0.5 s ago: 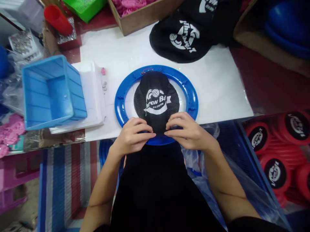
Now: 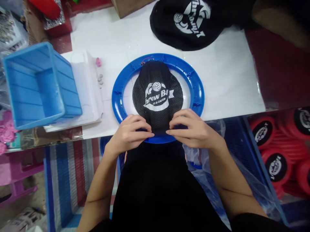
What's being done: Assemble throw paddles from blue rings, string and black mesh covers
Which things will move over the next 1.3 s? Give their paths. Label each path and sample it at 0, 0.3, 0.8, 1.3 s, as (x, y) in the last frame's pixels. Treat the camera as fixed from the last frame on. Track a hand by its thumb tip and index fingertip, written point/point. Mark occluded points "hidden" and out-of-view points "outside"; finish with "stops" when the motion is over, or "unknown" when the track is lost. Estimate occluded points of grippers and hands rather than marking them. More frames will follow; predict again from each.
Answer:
left hand: (149, 133)/(155, 136) (150, 133)/(154, 137) (151, 134)/(155, 136) (152, 139)/(154, 140)

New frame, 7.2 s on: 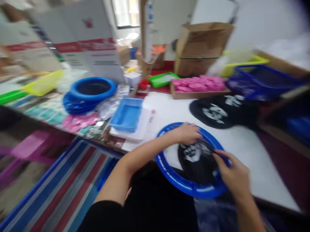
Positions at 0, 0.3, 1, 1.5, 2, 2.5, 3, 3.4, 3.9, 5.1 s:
blue plastic ring: (192, 159) (191, 163) (197, 169) (195, 169) (195, 170) (195, 169) (195, 170) (194, 170) (194, 170) (192, 154)
black mesh cover with white logo: (198, 159) (202, 163) (200, 157) (199, 158) (199, 158) (198, 157) (198, 158) (198, 158) (198, 158) (195, 147)
left hand: (196, 140)/(200, 139) (191, 146)/(190, 141) (203, 142)/(201, 143) (201, 137)/(200, 140) (200, 136)/(198, 138) (200, 135)/(198, 138) (199, 136)/(197, 139) (199, 136)/(198, 139) (198, 135)/(197, 138) (186, 157)/(185, 158)
right hand: (216, 155)/(215, 154) (215, 150)/(213, 148) (212, 141)/(207, 141) (211, 142)/(209, 143) (206, 139)/(207, 142) (204, 137)/(206, 141) (203, 137)/(205, 141) (205, 137)/(204, 140) (204, 138)/(204, 140) (199, 163)/(196, 164)

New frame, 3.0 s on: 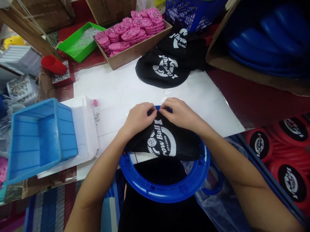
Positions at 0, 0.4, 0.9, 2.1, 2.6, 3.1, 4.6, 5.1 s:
blue plastic ring: (164, 154) (164, 154) (164, 154) (154, 143) (154, 149) (152, 133) (154, 130) (155, 131)
black mesh cover with white logo: (163, 137) (163, 137) (163, 137) (153, 134) (153, 143) (150, 127) (153, 128) (153, 129)
left hand: (155, 111)/(155, 115) (155, 111)/(156, 115) (154, 111)/(155, 114) (149, 151)/(150, 149) (153, 174)/(158, 173) (152, 153)/(155, 150) (154, 168)/(160, 169) (154, 166)/(160, 166)
right hand: (159, 110)/(162, 114) (161, 110)/(162, 114) (161, 110)/(161, 114) (164, 151)/(163, 151) (164, 170)/(158, 174) (164, 144)/(157, 145) (170, 156)/(167, 162) (171, 156)/(167, 162)

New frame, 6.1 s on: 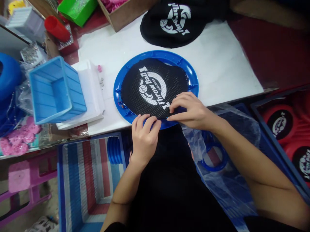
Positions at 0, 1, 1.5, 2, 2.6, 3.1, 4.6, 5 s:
blue plastic ring: (156, 90) (164, 105) (165, 107) (164, 104) stops
black mesh cover with white logo: (155, 88) (162, 101) stops
left hand: (155, 124)/(162, 123) (141, 119)/(142, 118) (132, 84)/(133, 86) (132, 80)/(134, 82) (133, 79)/(135, 82) (133, 79)/(134, 82) (133, 79)/(133, 83) (127, 83)/(129, 86)
right hand: (172, 115)/(168, 121) (184, 124)/(172, 126) (138, 75)/(137, 75) (136, 75)/(138, 79) (138, 70)/(139, 76) (139, 70)/(140, 77) (136, 74)/(140, 78) (136, 73)/(137, 78)

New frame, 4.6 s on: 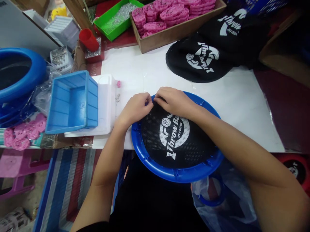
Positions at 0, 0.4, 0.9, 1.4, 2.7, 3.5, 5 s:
left hand: (150, 103)/(150, 107) (144, 107)/(144, 109) (145, 109)/(146, 113) (144, 111)/(143, 114) (164, 96)/(165, 99) (167, 93)/(168, 96) (169, 97)/(171, 100)
right hand: (155, 99)/(157, 103) (155, 99)/(155, 102) (158, 96)/(157, 102) (169, 93)/(165, 97) (175, 97)/(172, 97) (180, 93)/(179, 99) (186, 92)/(181, 95)

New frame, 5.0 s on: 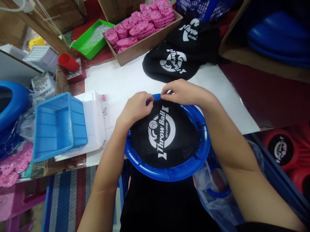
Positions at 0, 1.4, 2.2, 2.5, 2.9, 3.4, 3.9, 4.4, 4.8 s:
blue plastic ring: (168, 137) (163, 144) (164, 144) (164, 144) (164, 143) (161, 149) (164, 147) stops
black mesh cover with white logo: (164, 133) (161, 139) (161, 139) (161, 139) (161, 138) (160, 145) stops
left hand: (151, 102)/(154, 104) (156, 103)/(157, 105) (155, 102)/(157, 105) (156, 101)/(157, 104) (155, 102)/(157, 104) (142, 112)/(143, 114) (157, 115)/(159, 115) (157, 114)/(157, 114) (158, 107)/(161, 107)
right hand: (165, 96)/(161, 99) (166, 103)/(167, 106) (167, 103)/(168, 107) (168, 102)/(169, 107) (167, 103)/(168, 107) (178, 123)/(175, 122) (170, 118)/(166, 119) (175, 118)/(170, 120) (177, 112)/(176, 113)

